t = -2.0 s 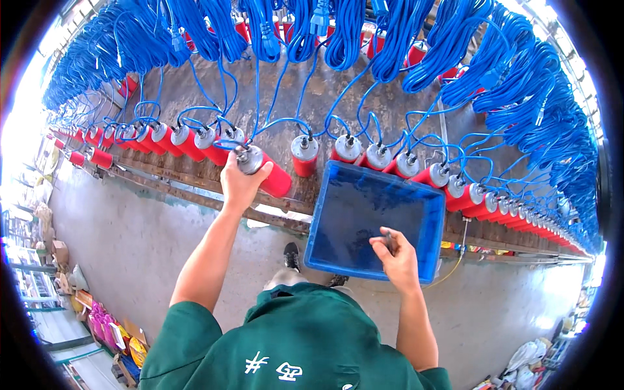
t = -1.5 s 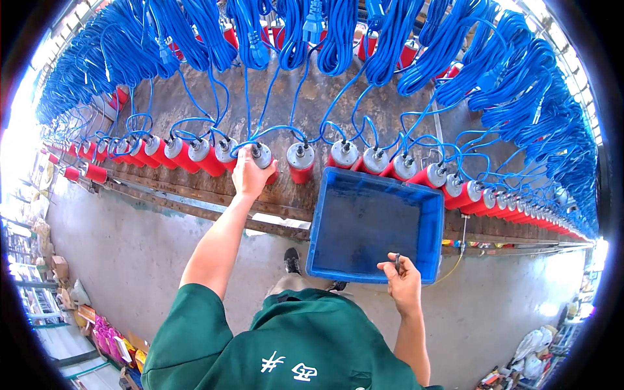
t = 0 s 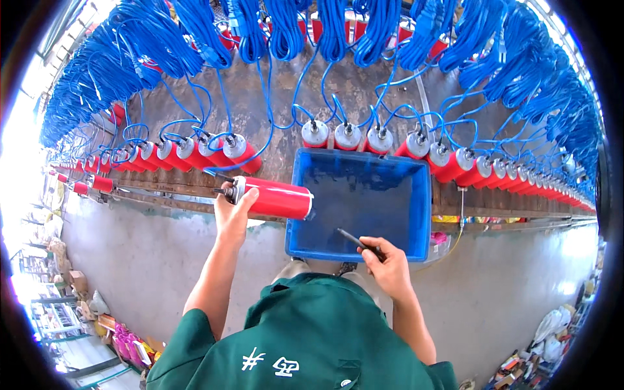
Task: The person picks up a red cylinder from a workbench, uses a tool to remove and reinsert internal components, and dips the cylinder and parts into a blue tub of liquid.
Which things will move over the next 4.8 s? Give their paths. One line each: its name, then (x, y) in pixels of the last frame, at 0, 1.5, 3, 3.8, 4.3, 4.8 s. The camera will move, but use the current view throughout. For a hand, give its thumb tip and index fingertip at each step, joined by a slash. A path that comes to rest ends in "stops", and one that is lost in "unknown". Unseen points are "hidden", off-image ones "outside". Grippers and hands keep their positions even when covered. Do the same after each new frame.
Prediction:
red cylinder with blue cable: (273, 199) (283, 211) (292, 207) (294, 206) (293, 205) (285, 206)
metal T-handle tool: (361, 245) (338, 228) (351, 219) (346, 223) (344, 224) (337, 226)
left hand: (256, 189)/(246, 179) (252, 192)/(270, 196) (266, 191)/(274, 193) (269, 189)/(275, 191) (267, 191)/(276, 193) (258, 188)/(269, 190)
right hand: (366, 252)/(363, 240) (351, 234)/(346, 224) (369, 213)/(371, 235) (360, 212)/(349, 218) (358, 211)/(349, 216) (348, 214)/(351, 232)

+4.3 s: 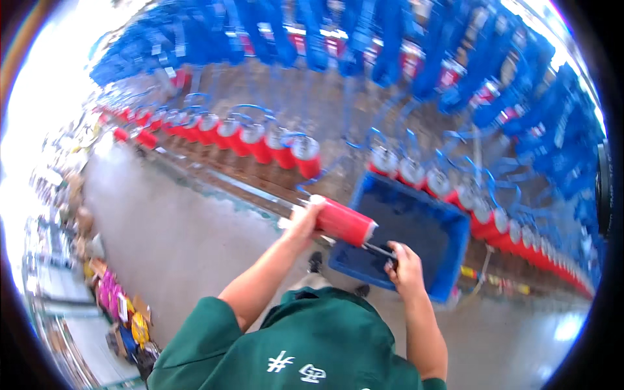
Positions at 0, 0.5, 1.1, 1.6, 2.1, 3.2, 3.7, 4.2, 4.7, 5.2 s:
red cylinder with blue cable: (341, 221) (339, 222) (337, 222) (338, 221) (342, 219) (344, 219) (343, 219) (343, 219) (359, 224) (398, 232)
metal T-handle tool: (382, 253) (379, 252) (380, 250) (382, 251) (390, 248) (391, 246) (391, 242) (391, 240) (398, 245) hidden
metal air nozzle with yellow hose: (486, 265) (486, 265) (486, 265) (486, 265) (488, 257) (431, 284) (412, 273) (409, 271) (527, 265) (512, 280)
left hand: (322, 201)/(327, 205) (316, 196)/(323, 201) (313, 197)/(319, 201) (309, 196)/(317, 200) (307, 193)/(316, 198) (311, 195)/(319, 200) (311, 196)/(321, 204) (312, 197)/(319, 204) (333, 205)/(327, 200) (382, 213)/(374, 216)
right hand: (399, 244)/(388, 246) (390, 244)/(386, 262) (389, 249)/(384, 252) (388, 246)/(380, 253) (482, 264)/(485, 263) (428, 254)/(422, 253) (413, 246)/(406, 244) (411, 242)/(406, 241) (521, 257)/(526, 246) (502, 292)/(504, 291)

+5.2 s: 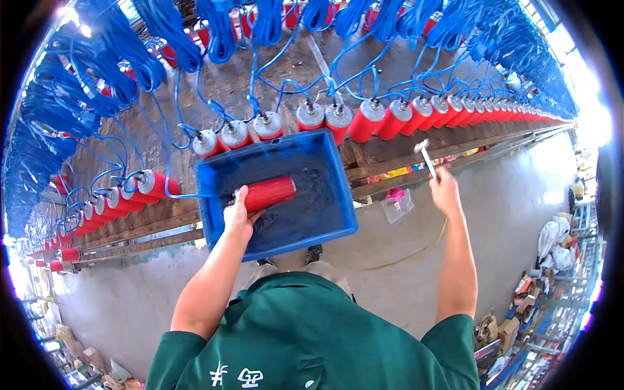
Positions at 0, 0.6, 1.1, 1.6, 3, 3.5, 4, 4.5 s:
metal air nozzle with yellow hose: (428, 161) (407, 150) stops
left hand: (245, 185)/(247, 190) (251, 211)/(247, 207) (267, 227)/(259, 215) (274, 234)/(265, 219) (267, 218)/(262, 200) (261, 206)/(258, 184) (269, 212)/(270, 186) (269, 213)/(271, 182)
right hand: (432, 176)/(436, 173) (417, 169)/(416, 156) (414, 175)/(415, 160) (371, 289)/(370, 287) (373, 274)/(372, 271) (371, 282)/(369, 280) stops

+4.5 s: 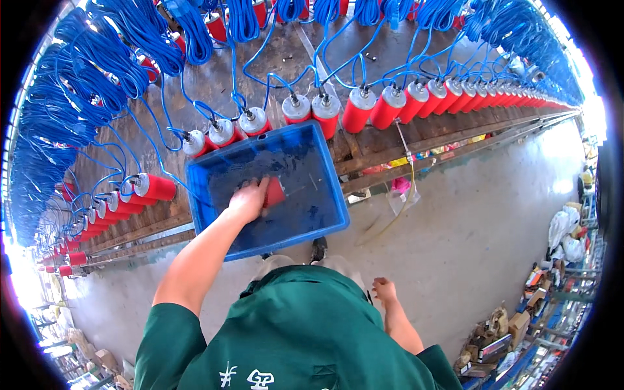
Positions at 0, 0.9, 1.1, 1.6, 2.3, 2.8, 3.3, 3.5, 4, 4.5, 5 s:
red cylinder with blue cable: (265, 193) (220, 202) (216, 205) (195, 223) (196, 223) (196, 223) stops
metal T-handle tool: (304, 186) (270, 203) (266, 206) (242, 221) (237, 224) (245, 223) (241, 222) (242, 224) (237, 227) stops
left hand: (264, 209)/(265, 178) (219, 222)/(235, 178) (214, 226)/(229, 182) (201, 243)/(205, 202) (202, 242)/(207, 199) (203, 243)/(209, 202) (203, 242)/(209, 200) (203, 242)/(211, 202) stops
right hand: (375, 282)/(373, 280) (320, 206)/(320, 193) (282, 213)/(286, 195) (254, 226)/(267, 218) (249, 224)/(243, 215) (250, 233)/(270, 226) (252, 224)/(247, 220) (259, 229)/(253, 217) (243, 229)/(247, 220) (247, 233)/(250, 222) (245, 234)/(247, 222)

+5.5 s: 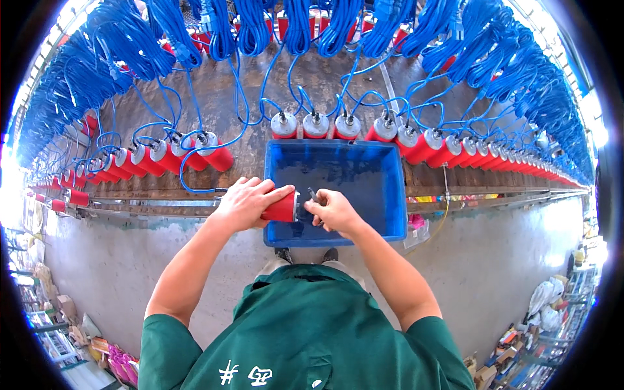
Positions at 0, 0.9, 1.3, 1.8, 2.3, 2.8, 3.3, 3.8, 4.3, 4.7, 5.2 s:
red cylinder with blue cable: (272, 206) (267, 204) (229, 171) (248, 144) (247, 144) stops
metal T-handle tool: (314, 197) (308, 204) (337, 202) (369, 229) (381, 228) (448, 208) (429, 209) (406, 211) (412, 217) (441, 213) (470, 212)
metal air nozzle with yellow hose: (446, 180) hidden hidden hidden hidden (448, 183) (438, 180) (410, 196) (420, 199) (446, 196) (475, 197)
blue plastic tub: (335, 193) (335, 193) (335, 193) (335, 193) (335, 193) (333, 196) (325, 195) (325, 200) (338, 207) (369, 206) (403, 203)
left hand: (265, 222)/(292, 186) (244, 199)/(247, 195) (228, 165)/(213, 156) (261, 141)/(240, 128) (260, 143)/(239, 128) (260, 183)/(246, 166) (259, 191)/(251, 176) (267, 197)/(256, 177) (286, 206)/(277, 182) (332, 209)/(318, 185) (385, 201)/(375, 176)
right hand: (305, 206)/(313, 206) (289, 212)/(295, 191) (320, 204)/(323, 200) (354, 228)/(355, 225) (368, 227)/(361, 233) (441, 206)/(441, 203) (436, 196)/(444, 190) (398, 211)/(406, 219) (407, 220)/(412, 218) (437, 217)/(439, 215) (467, 214)/(468, 211)

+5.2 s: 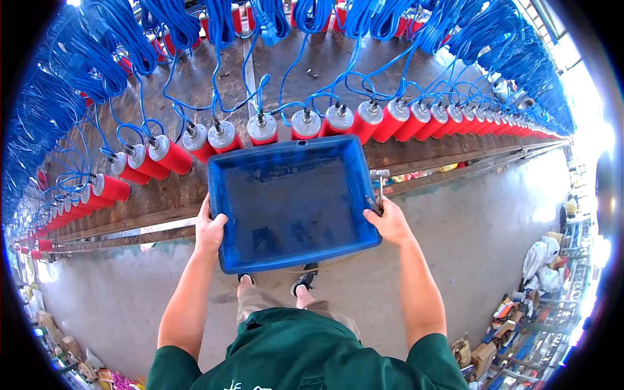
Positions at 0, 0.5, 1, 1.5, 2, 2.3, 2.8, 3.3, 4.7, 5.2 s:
red cylinder with blue cable: (129, 169) (129, 169) (129, 169) (129, 169) (129, 169) (129, 169) (129, 169) (129, 169) (232, 222) (249, 211)
metal T-handle tool: (372, 206) (405, 195) (417, 190) (426, 186) (434, 182) (432, 196) (429, 218) (424, 238) (352, 225) (317, 213)
metal air nozzle with yellow hose: (380, 184) (413, 174) (503, 202) (576, 212) (435, 173) (422, 153) stops
blue plastic tub: (293, 204) (327, 196) (334, 193) stops
left hand: (224, 216)/(217, 188) (262, 207)/(252, 182) (263, 205)/(256, 178) (255, 204)/(246, 178) (264, 205)/(253, 181) (259, 204)/(247, 189) (265, 209)/(245, 194) (137, 187)/(116, 187) (197, 222)/(208, 217) (209, 207)/(227, 203)
right hand: (366, 211)/(371, 204) (397, 200)/(401, 196) (503, 201)/(504, 195) (564, 214)/(571, 204) (440, 194)/(441, 178) (425, 173)/(426, 164) (427, 165)/(427, 156) (418, 241)/(419, 239) (359, 232)/(356, 220) (335, 219)/(323, 210)

